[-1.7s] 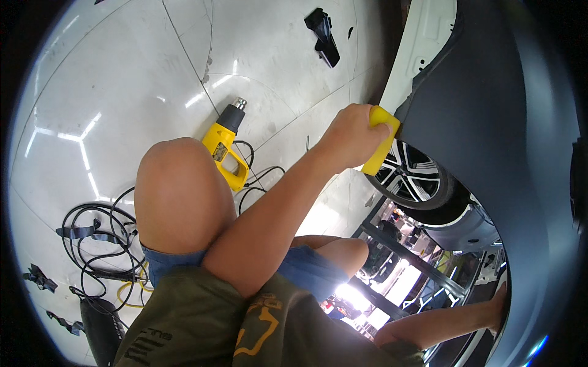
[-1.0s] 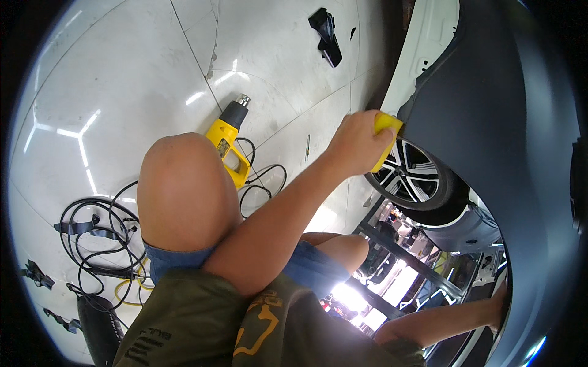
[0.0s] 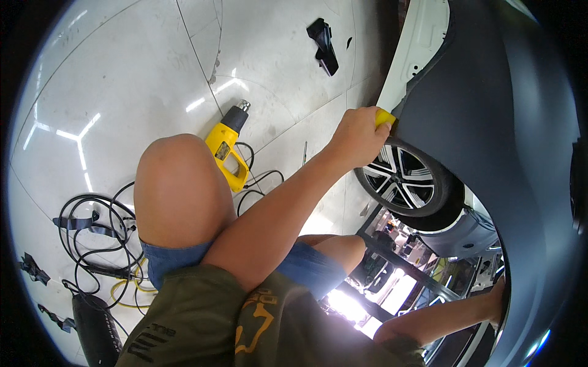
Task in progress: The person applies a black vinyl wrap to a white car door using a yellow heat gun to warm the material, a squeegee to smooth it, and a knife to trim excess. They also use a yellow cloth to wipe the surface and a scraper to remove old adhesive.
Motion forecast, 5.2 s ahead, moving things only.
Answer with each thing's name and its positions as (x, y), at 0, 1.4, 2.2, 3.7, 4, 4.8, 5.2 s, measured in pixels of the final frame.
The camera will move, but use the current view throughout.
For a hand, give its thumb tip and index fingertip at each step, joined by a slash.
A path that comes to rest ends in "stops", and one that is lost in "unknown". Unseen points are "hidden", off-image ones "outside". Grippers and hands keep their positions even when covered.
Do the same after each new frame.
yellow squeegee: (384, 119) (380, 121) (379, 120) (372, 128) (380, 128) (401, 132) (375, 137)
left hand: (388, 125)/(379, 120) (385, 126)/(373, 118) (383, 123)/(373, 117) (378, 119)/(368, 114) (387, 122)/(376, 118) (395, 131)/(390, 116) (371, 127)/(370, 117)
right hand: (530, 313)/(541, 290) (528, 323)/(539, 298) (532, 318)/(543, 292) (532, 319)/(545, 292) (534, 317)/(546, 290) (498, 319)/(516, 299) (504, 321)/(521, 299)

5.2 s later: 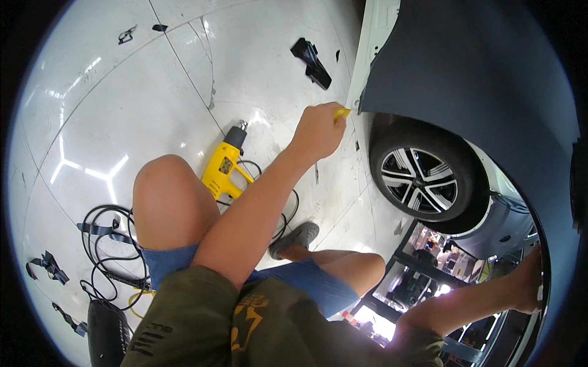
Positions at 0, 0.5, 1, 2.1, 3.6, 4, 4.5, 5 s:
yellow squeegee: (342, 114) (341, 111) (354, 77) (304, 126) (284, 167) stops
utility knife: (317, 172) (317, 172) (317, 172) hidden (371, 145) (472, 232) (525, 321) hidden
black-wrapped car door: (478, 78) (479, 81) (480, 78) (440, 77) hidden hidden hidden hidden
left hand: (345, 111)/(344, 103) (347, 115)/(345, 106) (371, 82)/(366, 68) (328, 127)/(316, 115) unknown

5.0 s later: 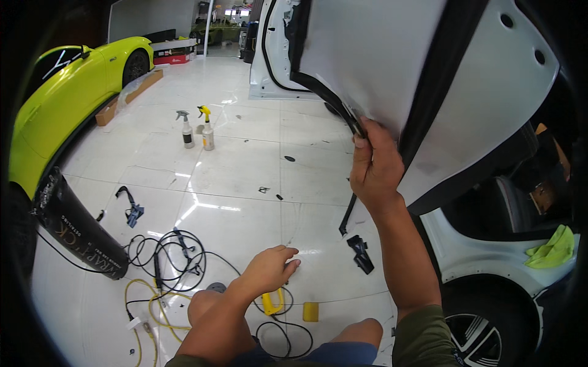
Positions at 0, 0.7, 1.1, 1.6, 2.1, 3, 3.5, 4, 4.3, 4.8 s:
utility knife: (356, 124) (363, 115) (375, 109) (381, 123) (386, 139) (379, 158) (370, 172) (365, 184) (363, 190) (358, 202)
black-wrapped car door: (427, 83) (451, 77) (458, 77) (458, 86) (455, 98) (428, 133) (415, 159) (407, 169) (402, 176) (399, 184)
left hand: (300, 261)/(298, 252) (308, 268)/(304, 256) (308, 272)/(305, 258) (309, 273)/(305, 260) (308, 278)/(305, 263) (305, 300)/(304, 279) (303, 301)/(303, 280) (297, 304)/(294, 284) stops
right hand: (357, 138)/(359, 118) (372, 133)/(368, 107) (375, 134)/(375, 107) (376, 144)/(380, 119) (379, 156)/(385, 135) (374, 172)/(379, 156) (366, 185)/(372, 170) (361, 196)/(367, 182) (360, 202)/(366, 189) (354, 213)/(360, 202)

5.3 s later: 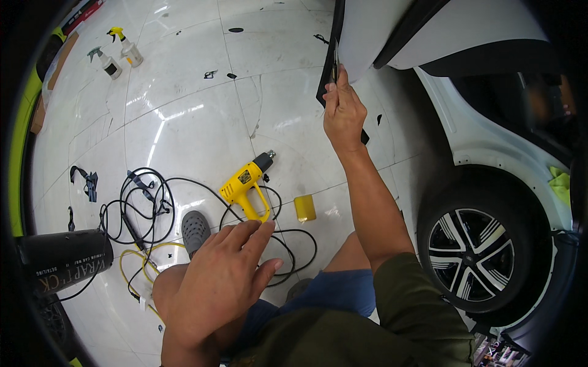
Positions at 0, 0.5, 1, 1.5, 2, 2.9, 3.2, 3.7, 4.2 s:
utility knife: (336, 66) (330, 82) (325, 97) (321, 109) (322, 114) (331, 115) (335, 114) (336, 116) (333, 119)
black-wrapped car door: (427, 26) (416, 33) (392, 71) stops
right hand: (333, 86)/(341, 66) (330, 104)/(336, 85) (324, 119)/(330, 99) (319, 130)/(326, 113) (326, 133)/(328, 115) (340, 132)/(338, 116) (351, 129)/(344, 112) (355, 133)/(346, 115) (343, 138)/(340, 121)

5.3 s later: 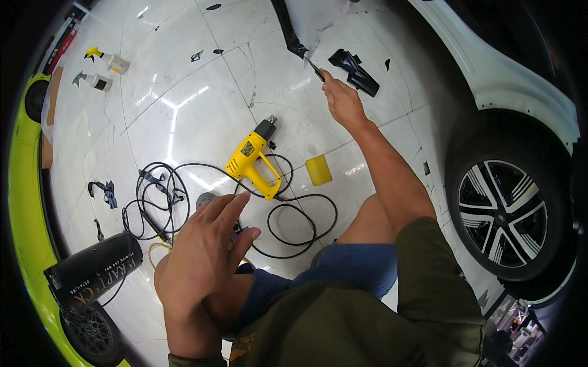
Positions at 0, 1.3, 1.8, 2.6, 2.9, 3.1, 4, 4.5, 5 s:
utility knife: (316, 70) (320, 41) (339, 35) (371, 28) (456, 54) (546, 157) (379, 181) (371, 174) (355, 163)
black-wrapped car door: (326, 11) (326, 11) (326, 11) outside outside hidden hidden hidden hidden
long black vinyl offcut strip: hidden (251, 3) (244, 3) (302, 24) (336, 2) outside hidden hidden hidden
left hand: (255, 234)/(242, 198) (296, 59)/(295, 67) (295, 60)/(294, 67) (298, 59)/(293, 68) (287, 38)/(273, 41) (272, 2)/(270, 6) unknown
right hand: (327, 90)/(322, 72) (306, 52)/(311, 55) (315, 43)/(318, 47) (341, 26)/(336, 33) (425, 53)/(420, 54) (519, 157)/(513, 152) (345, 177)/(338, 172) (339, 173)/(332, 167) (331, 162)/(321, 162)

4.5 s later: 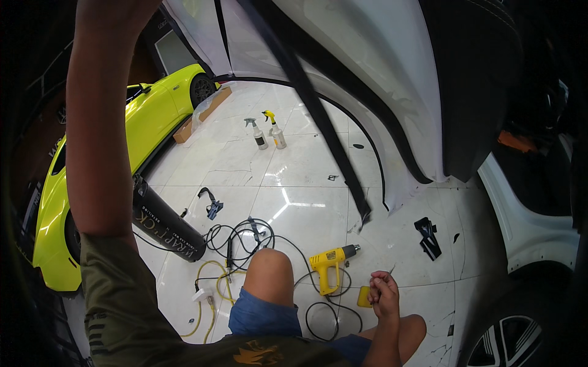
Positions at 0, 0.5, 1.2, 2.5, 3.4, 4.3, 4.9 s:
utility knife: (390, 273) (385, 270) (386, 291) (366, 294) stops
yellow heat gun: (330, 261) (330, 261) (330, 261) (333, 261) (428, 256) (440, 252) (450, 255)
black-wrapped car door: (377, 69) (377, 69) (377, 69) (377, 69) (377, 69) (377, 69) (409, 142)
right hand: (376, 279)/(374, 275) (375, 275)/(371, 273) (378, 298)/(389, 293) (326, 284)/(333, 273) (421, 300)/(423, 284) (447, 280)/(435, 272) (452, 280)/(442, 273)

